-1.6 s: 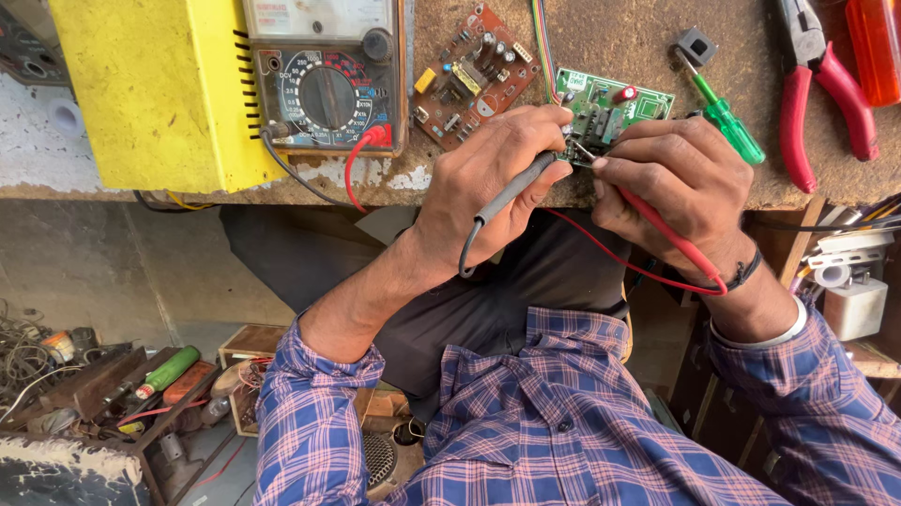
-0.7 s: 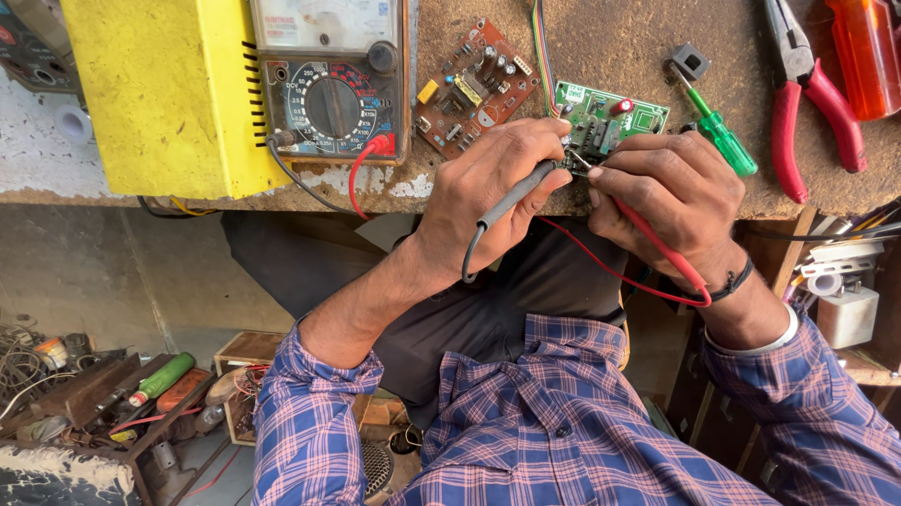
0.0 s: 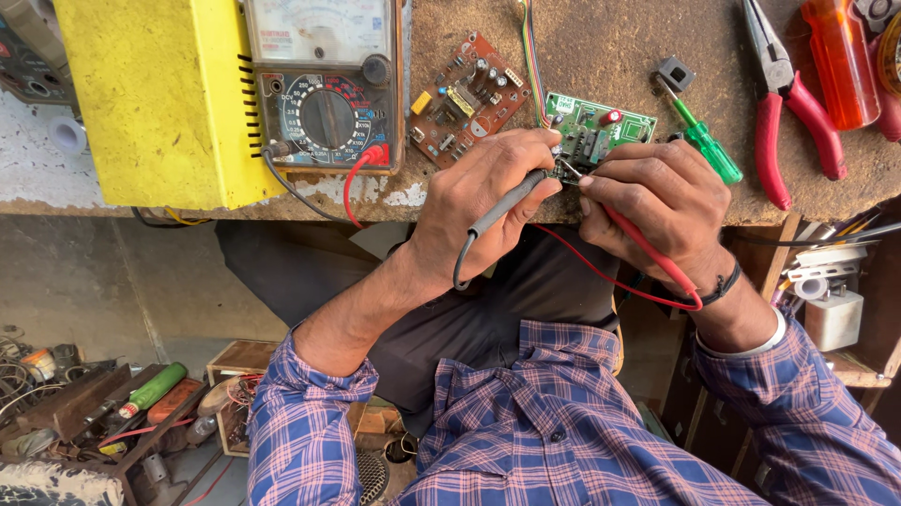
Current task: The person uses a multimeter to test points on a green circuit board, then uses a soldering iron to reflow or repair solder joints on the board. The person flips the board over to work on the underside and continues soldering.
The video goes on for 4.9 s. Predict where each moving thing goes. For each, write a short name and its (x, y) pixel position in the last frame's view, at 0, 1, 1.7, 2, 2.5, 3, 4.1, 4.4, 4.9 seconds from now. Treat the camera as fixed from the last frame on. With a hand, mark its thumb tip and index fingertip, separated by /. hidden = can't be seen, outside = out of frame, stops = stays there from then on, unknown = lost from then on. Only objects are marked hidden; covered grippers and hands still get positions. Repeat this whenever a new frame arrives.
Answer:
green circuit board: (597, 135) (597, 135) (597, 135) (597, 135) (597, 135) (597, 135) (606, 125) (583, 127) (592, 110)
red multimeter probe: (636, 238) (633, 239) (626, 238) (633, 236) (628, 230) (637, 230) (665, 200) (636, 206) (627, 208)
gray multimeter probe: (508, 201) (510, 202) (512, 199) (523, 199) (515, 191) (511, 196) (518, 209) (512, 223) (502, 223)
left hand: (559, 185)/(546, 158) (560, 185)/(544, 158) (559, 179)/(542, 154) (564, 181)/(547, 152) (555, 171)/(538, 145) (558, 173)/(540, 149) (562, 173)/(549, 147) (562, 194)/(561, 161) (562, 205)/(560, 170)
right hand: (583, 193)/(589, 183) (581, 197)/(589, 185) (579, 189)/(582, 181) (584, 188)/(591, 180) (583, 175)/(585, 166) (585, 177)/(592, 170) (638, 138)/(638, 114) (612, 150)/(635, 132) (614, 161)/(617, 147)

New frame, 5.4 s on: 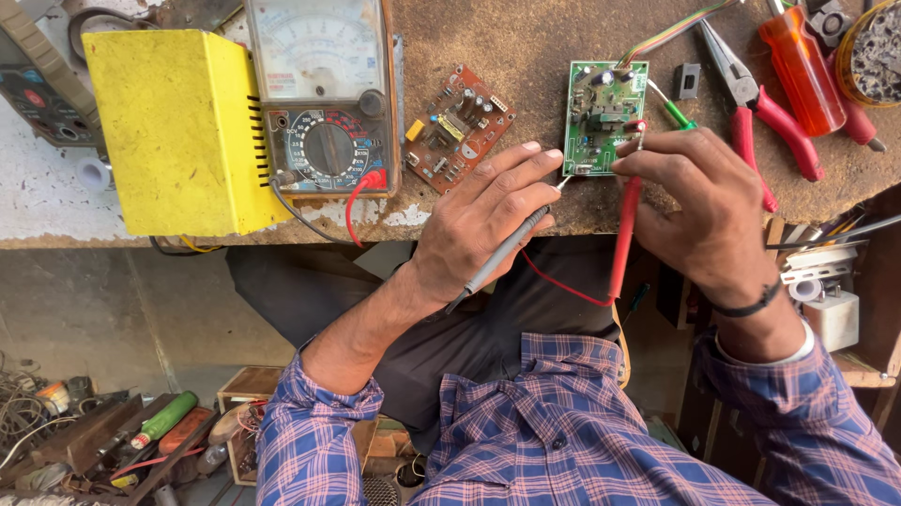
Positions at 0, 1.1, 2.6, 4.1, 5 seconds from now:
green circuit board: (605, 117) (575, 121) (564, 117) stops
red multimeter probe: (625, 228) (629, 248) (695, 214) (677, 221) (680, 223)
gray multimeter probe: (508, 246) (518, 248) (520, 230) (526, 225) (528, 225)
left hand: (548, 221)/(551, 190) (558, 213)/(566, 183) (552, 210)/(574, 174) (558, 209)/(583, 169) (559, 215)/(585, 179)
right hand: (621, 179)/(622, 161) (587, 188)/(614, 186) (613, 206)/(618, 185) (609, 196)/(607, 174) (610, 200)/(605, 176)

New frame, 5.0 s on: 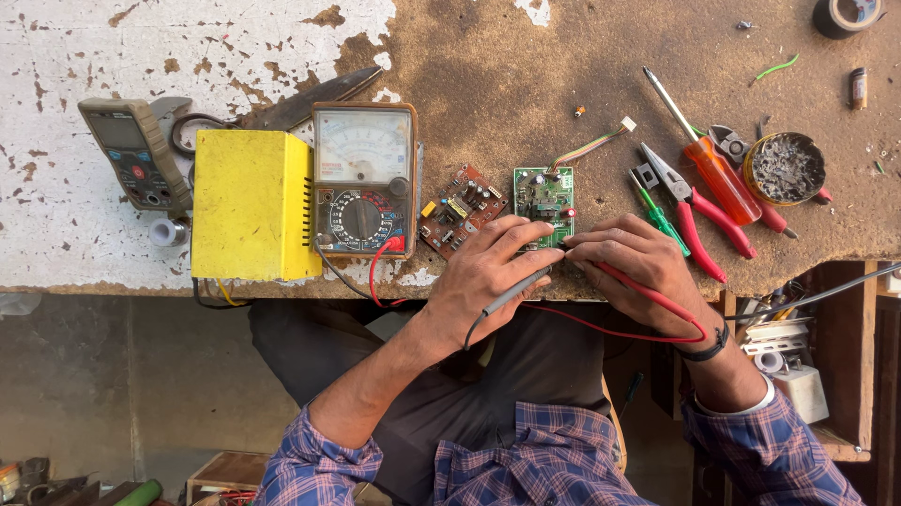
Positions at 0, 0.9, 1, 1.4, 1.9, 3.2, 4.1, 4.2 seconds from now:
red multimeter probe: (636, 287) (629, 282) (628, 282) (633, 278) (636, 278) (625, 266) (610, 266) (609, 266)
gray multimeter probe: (517, 288) (506, 281) (507, 282) (508, 285) (507, 283) (483, 276) (496, 278) (497, 278)
left hand: (541, 281)/(559, 252) (534, 270)/(543, 243) (534, 270)/(543, 243) (532, 269)/(544, 243) (530, 268)/(541, 242) (522, 261)/(525, 228) (521, 259)/(523, 226) unknown
right hand: (581, 270)/(575, 251) (568, 263)/(567, 251) (568, 264)/(567, 252) (569, 264)/(568, 250) (569, 266)/(571, 248) (591, 245)/(610, 235) (579, 257)/(589, 246) (577, 256)/(591, 245)

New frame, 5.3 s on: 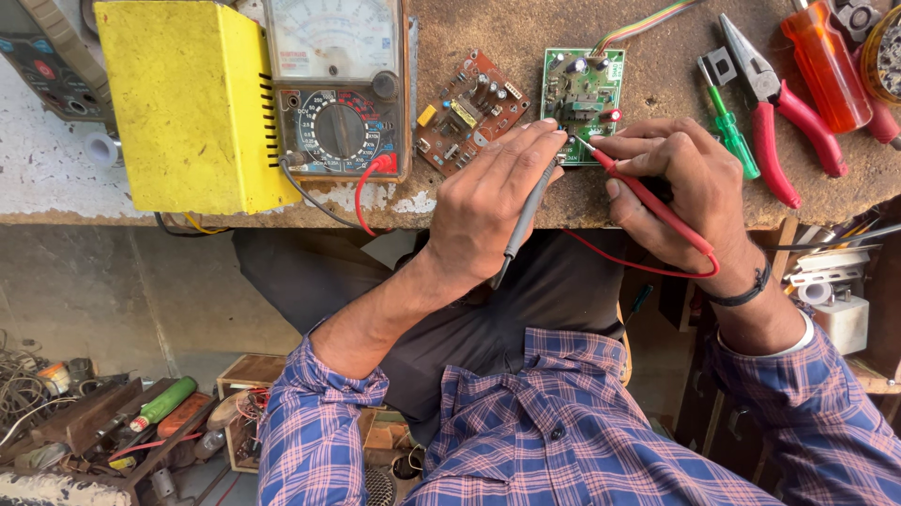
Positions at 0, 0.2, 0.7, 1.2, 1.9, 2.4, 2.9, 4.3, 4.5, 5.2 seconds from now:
red multimeter probe: (648, 198) (648, 198) (648, 196) (644, 190) (656, 198) (656, 216) (686, 206) (670, 133) stops
gray multimeter probe: (531, 208) (529, 208) (528, 207) (528, 207) (503, 194) (506, 201) (498, 207) (550, 192) (547, 203) (532, 209)
left hand: (558, 171)/(559, 128) (557, 171)/(558, 129) (557, 172)/(557, 130) (555, 173)/(558, 130) (543, 175)/(546, 141) (547, 183)/(548, 146) (538, 173)/(543, 133) (579, 171)/(569, 151) (579, 171)/(566, 155) (571, 172)/(553, 156)
right hand: (612, 185)/(629, 167) (611, 186)/(627, 165) (606, 177)/(631, 159) (598, 179)/(628, 156) (618, 184)/(639, 169) (610, 200)/(635, 189) (641, 168)/(670, 153) outside outside outside

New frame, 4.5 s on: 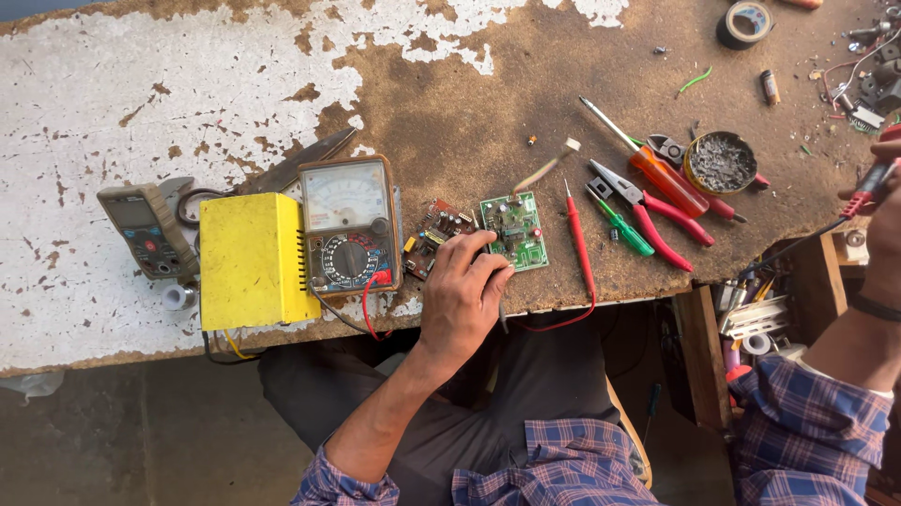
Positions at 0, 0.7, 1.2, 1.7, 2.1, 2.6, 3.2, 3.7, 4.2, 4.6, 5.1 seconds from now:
green circuit board: (514, 232) (509, 238) (477, 255) (486, 254) (488, 268) (490, 277) (494, 278) stops
gray multimeter probe: (498, 298) (488, 304) (481, 308) stops
red-handled soldering iron: (873, 179) (870, 170) (865, 158) (805, 182) (738, 204) (610, 298) (607, 302) (630, 316) (644, 301) (622, 309) (619, 308)
left hand: (512, 272)/(500, 262) (503, 270)/(490, 264) (454, 275)/(458, 246) (502, 296)/(470, 243) (487, 281)/(470, 253) (485, 297)/(471, 260) (485, 301)/(473, 262) (486, 300)/(474, 262) (485, 297)/(471, 260) (491, 304)/(475, 263) (490, 305)/(475, 264)
right hand: (890, 169)/(875, 152) (842, 175)/(870, 153) (897, 198)/(871, 180) (836, 193)/(821, 181) (729, 226)/(722, 209) (643, 326)/(636, 300) (637, 327)/(632, 306) (641, 342)/(626, 307) (657, 316)/(650, 292) (652, 337)/(646, 309) (640, 334)/(645, 308)

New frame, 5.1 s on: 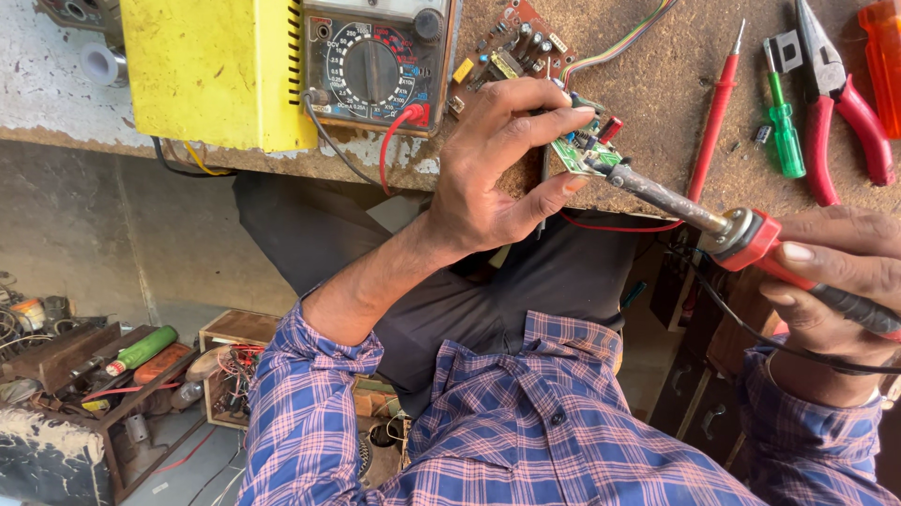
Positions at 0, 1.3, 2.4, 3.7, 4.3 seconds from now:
red-handled soldering iron: (748, 240) (766, 243) (752, 247) (756, 247) (763, 245)
right hand: (758, 284)/(790, 255) (778, 292)/(801, 254) (768, 290)/(800, 263) (775, 280)/(799, 270) (789, 276)/(803, 280)

